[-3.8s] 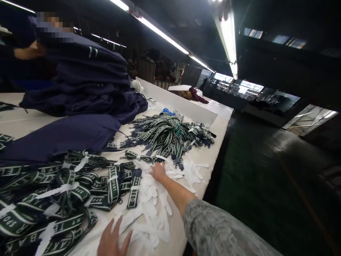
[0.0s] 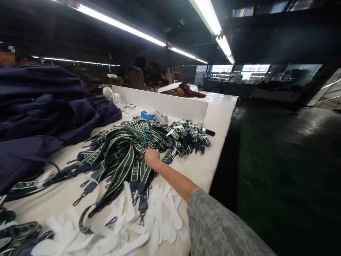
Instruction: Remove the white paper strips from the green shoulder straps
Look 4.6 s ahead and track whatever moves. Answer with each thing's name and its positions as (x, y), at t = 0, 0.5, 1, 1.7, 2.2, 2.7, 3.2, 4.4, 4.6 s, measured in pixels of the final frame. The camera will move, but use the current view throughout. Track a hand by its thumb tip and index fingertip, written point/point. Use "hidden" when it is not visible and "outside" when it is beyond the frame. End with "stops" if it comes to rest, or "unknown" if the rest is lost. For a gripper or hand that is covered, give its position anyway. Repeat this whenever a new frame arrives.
green lettered shoulder strap: (151, 151) (106, 190) hidden hidden hidden hidden hidden hidden hidden

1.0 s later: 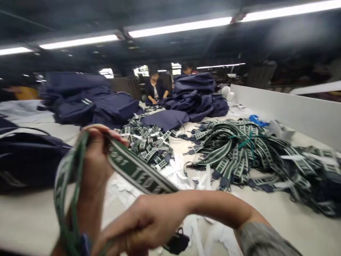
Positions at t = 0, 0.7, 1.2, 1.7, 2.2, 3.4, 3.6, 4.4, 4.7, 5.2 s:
green lettered shoulder strap: (120, 160) (105, 135) (62, 103) (68, 120) (89, 132) (80, 166) (79, 158) (78, 172) (77, 176) (88, 195)
left hand: (104, 132)/(116, 134) (94, 132)/(100, 120) (44, 105)/(59, 105) (40, 89)/(56, 75) (82, 89)/(88, 76) (65, 123)/(69, 116) (50, 114)/(56, 109) (73, 177)/(85, 175) (68, 189)/(74, 169) (94, 189)/(98, 189)
right hand: outside (123, 148)/(125, 156) (114, 107)/(109, 97) (94, 151)/(93, 142) (95, 163)/(97, 160) (85, 174)/(75, 174) (88, 173)/(82, 176) (75, 168)/(83, 175) (73, 175)/(78, 177) (63, 180)/(69, 174)

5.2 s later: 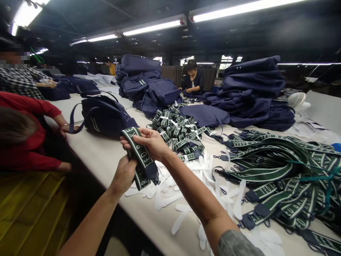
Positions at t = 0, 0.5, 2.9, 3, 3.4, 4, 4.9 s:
green lettered shoulder strap: (140, 156) (125, 170) hidden (122, 165) (136, 165) (161, 179) (162, 172)
white paper strip: hidden hidden (159, 142) (156, 139) (168, 150) hidden hidden
left hand: (143, 154)/(144, 154) (125, 169)/(129, 168) unknown
right hand: (131, 137)/(132, 134) (125, 152)/(124, 147) (162, 145)/(164, 147) (164, 139)/(165, 142) (169, 149)/(170, 154) (167, 177)/(173, 180) (160, 173)/(163, 179)

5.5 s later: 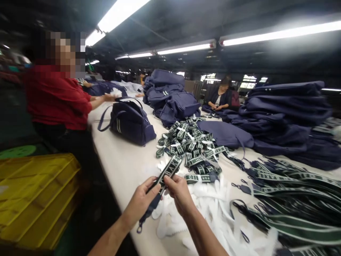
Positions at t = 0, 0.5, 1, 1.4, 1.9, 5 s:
green lettered shoulder strap: (163, 183) (149, 191) (111, 194) (132, 185) (157, 211) (174, 189)
white paper strip: hidden hidden (108, 196) (132, 182) (158, 208) (173, 195)
left hand: (162, 185)/(162, 184) (149, 190)/(152, 197) (110, 198)/(109, 211) (132, 185)/(133, 192) (162, 209)/(162, 206) unknown
right hand: (165, 178)/(165, 187) (153, 190)/(156, 202) (177, 150)/(177, 145) (151, 190)/(150, 176) (161, 210)/(155, 212) (175, 196)/(174, 201)

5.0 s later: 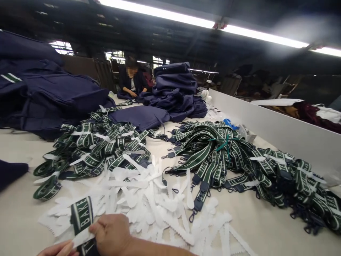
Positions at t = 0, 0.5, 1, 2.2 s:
green lettered shoulder strap: (84, 226) (75, 235) (61, 249) (92, 148)
white paper strip: (83, 237) (69, 246) outside (87, 143)

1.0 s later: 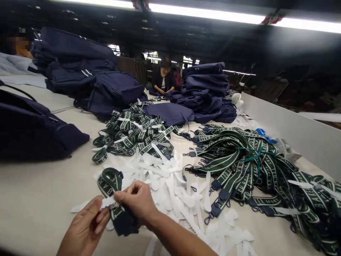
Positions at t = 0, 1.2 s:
green lettered shoulder strap: (116, 199) (134, 133)
white paper strip: (108, 203) (131, 127)
right hand: (115, 196)/(128, 196) (134, 127)/(133, 129)

